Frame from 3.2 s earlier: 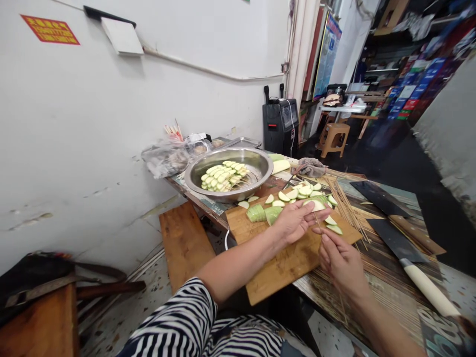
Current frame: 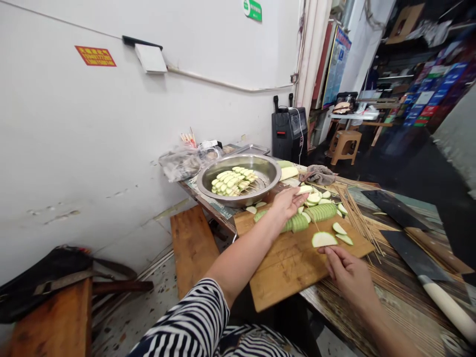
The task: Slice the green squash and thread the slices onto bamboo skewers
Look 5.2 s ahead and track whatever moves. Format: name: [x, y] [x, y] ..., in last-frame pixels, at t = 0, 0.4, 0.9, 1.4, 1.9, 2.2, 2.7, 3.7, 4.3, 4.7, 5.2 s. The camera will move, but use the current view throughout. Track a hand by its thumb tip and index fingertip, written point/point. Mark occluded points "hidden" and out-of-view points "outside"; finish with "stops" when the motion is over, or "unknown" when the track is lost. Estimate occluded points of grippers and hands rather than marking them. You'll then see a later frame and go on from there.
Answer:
bamboo skewer: [326, 244] [328, 243] [328, 244] [329, 247] [327, 246] [327, 246] [333, 254] [326, 248] [331, 246] [334, 244] [335, 241]
half-moon squash slice: [324, 239] [326, 238] [327, 238] [327, 239] [325, 240] [326, 241] [328, 240] [325, 243] [329, 238] [332, 236] [333, 235]
half-moon squash slice: [304, 190] [305, 191] [307, 190] [307, 193] [305, 195] [307, 197] [310, 200] [310, 203] [322, 215] [331, 226] [328, 224]
left hand: [300, 188]/[298, 186] [301, 189]/[300, 188] [303, 190]/[300, 188] [304, 190]/[304, 190] [304, 191]/[304, 193] [305, 194]/[306, 195] [309, 195]/[309, 197] [309, 198]/[310, 200] [325, 210]/[325, 212] [333, 220]/[337, 224] [295, 200]/[289, 196]
right hand: [325, 249]/[318, 251] [327, 248]/[320, 250] [327, 246]/[320, 249] [327, 248]/[321, 250] [325, 249]/[319, 250] [326, 248]/[320, 250] [328, 247]/[322, 248] [324, 251]/[318, 253] [329, 245]/[322, 249] [331, 244]/[325, 248] [332, 243]/[326, 243]

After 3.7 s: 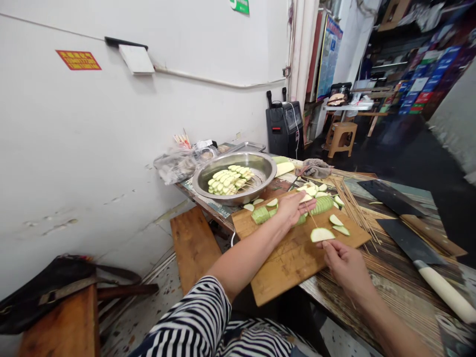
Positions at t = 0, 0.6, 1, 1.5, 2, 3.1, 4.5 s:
bamboo skewer: [324, 240] [328, 238] [331, 235] [332, 233] [329, 235] [322, 238] [323, 238]
half-moon squash slice: [322, 235] [326, 231] [329, 228] [329, 227] [327, 229] [319, 233] [321, 233]
half-moon squash slice: [306, 197] [318, 208] [327, 218] [324, 216] [321, 218] [312, 223] [315, 223]
half-moon squash slice: hidden hidden hidden hidden [285, 205] [296, 189] [303, 196]
left hand: [305, 192]/[306, 194] [321, 203]/[321, 205] [329, 212]/[333, 216] [291, 195]/[285, 191] [288, 204]/[288, 194] [293, 187]/[296, 186] [300, 194]/[304, 193]
right hand: [321, 243]/[315, 245] [325, 237]/[320, 242] [328, 236]/[322, 240] [328, 234]/[323, 236] [325, 237]/[322, 240] [321, 243]/[317, 247] [321, 242]/[316, 244]

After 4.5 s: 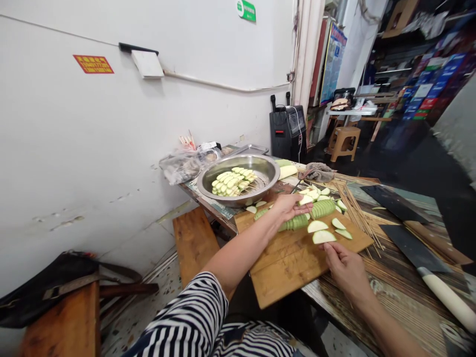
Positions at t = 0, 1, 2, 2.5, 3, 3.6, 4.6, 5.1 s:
bamboo skewer: [326, 242] [325, 242] [328, 238] [336, 233] [330, 237] [322, 242] stops
half-moon squash slice: [324, 237] [323, 236] [327, 232] [335, 227] [328, 232] [320, 237] stops
half-moon squash slice: [318, 226] [316, 225] [321, 220] [331, 216] [323, 221] [313, 226] stops
half-moon squash slice: [306, 199] [306, 199] [320, 210] [330, 206] [320, 211] [309, 216] stops
left hand: [304, 197]/[308, 196] [304, 194]/[307, 193] [318, 204]/[320, 205] [284, 202]/[287, 202] [289, 203]/[285, 204] [295, 189]/[298, 190] [297, 191]/[298, 191] [299, 191]/[299, 191]
right hand: [324, 245]/[319, 248] [323, 245]/[318, 247] [326, 241]/[319, 242] [335, 235]/[328, 233] unknown

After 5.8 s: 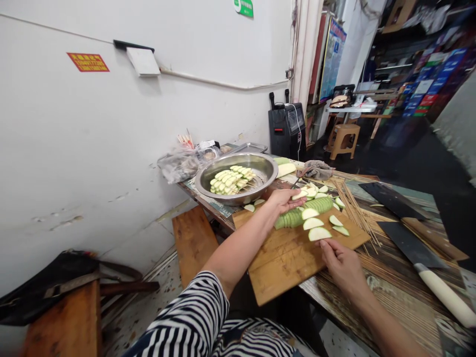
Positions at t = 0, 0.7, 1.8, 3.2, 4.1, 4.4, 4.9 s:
half-moon squash slice: [300, 194] [304, 196] [303, 197] [298, 197] [306, 203] [312, 198] [310, 199]
left hand: [301, 191]/[301, 192] [304, 193]/[307, 193] [304, 194]/[304, 194] [298, 193]/[302, 193] [307, 199]/[309, 198] [299, 193]/[302, 191] [270, 224]/[274, 233]
right hand: [320, 242]/[315, 246] [321, 242]/[316, 245] [321, 246]/[318, 247] [321, 244]/[317, 245] [323, 241]/[318, 244] [326, 239]/[321, 241] [323, 242]/[323, 240]

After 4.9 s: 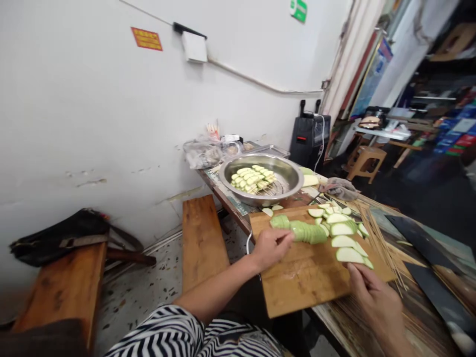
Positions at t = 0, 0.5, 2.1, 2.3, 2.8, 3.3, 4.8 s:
bamboo skewer: [352, 262] [280, 172] hidden hidden hidden hidden hidden
half-moon squash slice: [350, 256] [278, 170] hidden hidden hidden hidden hidden
half-moon squash slice: [343, 242] [272, 167] hidden hidden hidden hidden hidden
half-moon squash slice: [341, 229] [267, 163] hidden hidden hidden hidden hidden
half-moon squash slice: [338, 218] [263, 160] hidden hidden hidden hidden hidden
bamboo skewer: hidden hidden hidden [407, 254] [353, 286] [362, 289] [352, 261]
half-moon squash slice: [316, 212] [316, 212] [316, 212] [316, 212] [316, 212] [320, 212] [330, 213]
left hand: [293, 234]/[294, 244] [288, 253]/[289, 262] [289, 251]/[283, 260] [304, 245]/[303, 244] [368, 269]/[368, 274] [315, 214]/[328, 210] [330, 208]/[333, 207]
right hand: [346, 267]/[344, 264] [281, 175]/[284, 179] [383, 238]/[388, 243] [404, 257]/[400, 266] [358, 294]/[349, 292] [361, 270]/[352, 259] [358, 279]/[350, 261]

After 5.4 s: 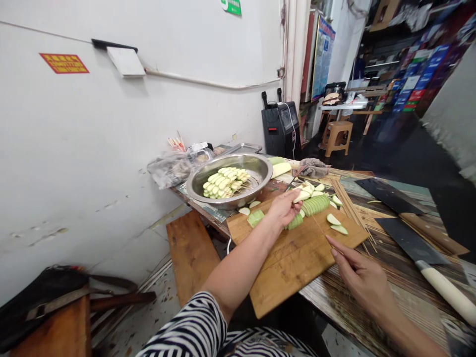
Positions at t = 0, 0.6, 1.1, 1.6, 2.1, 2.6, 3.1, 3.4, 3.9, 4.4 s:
bamboo skewer: [328, 238] [328, 239] [329, 240] [337, 250] [337, 265] [331, 245] [337, 259] [345, 274] [336, 262] [346, 261]
half-moon squash slice: [301, 196] [302, 196] [304, 198] [311, 199] [309, 200] [306, 197] [310, 205] [313, 206] [315, 207] [320, 207]
left hand: [300, 191]/[304, 190] [301, 191]/[304, 190] [307, 193]/[308, 192] [309, 192]/[310, 196] [306, 195]/[308, 195] [305, 193]/[306, 192] [309, 199]/[310, 199] [312, 201]/[314, 201] [314, 202]/[316, 202] [319, 203]/[321, 204]
right hand: [333, 253]/[327, 239] [333, 253]/[327, 238] [333, 254]/[326, 240] [333, 247]/[331, 255] [327, 245]/[319, 244] [321, 230]/[322, 229] [319, 233]/[318, 236] [322, 232]/[319, 234] [322, 232]/[319, 236] [327, 231]/[321, 223]

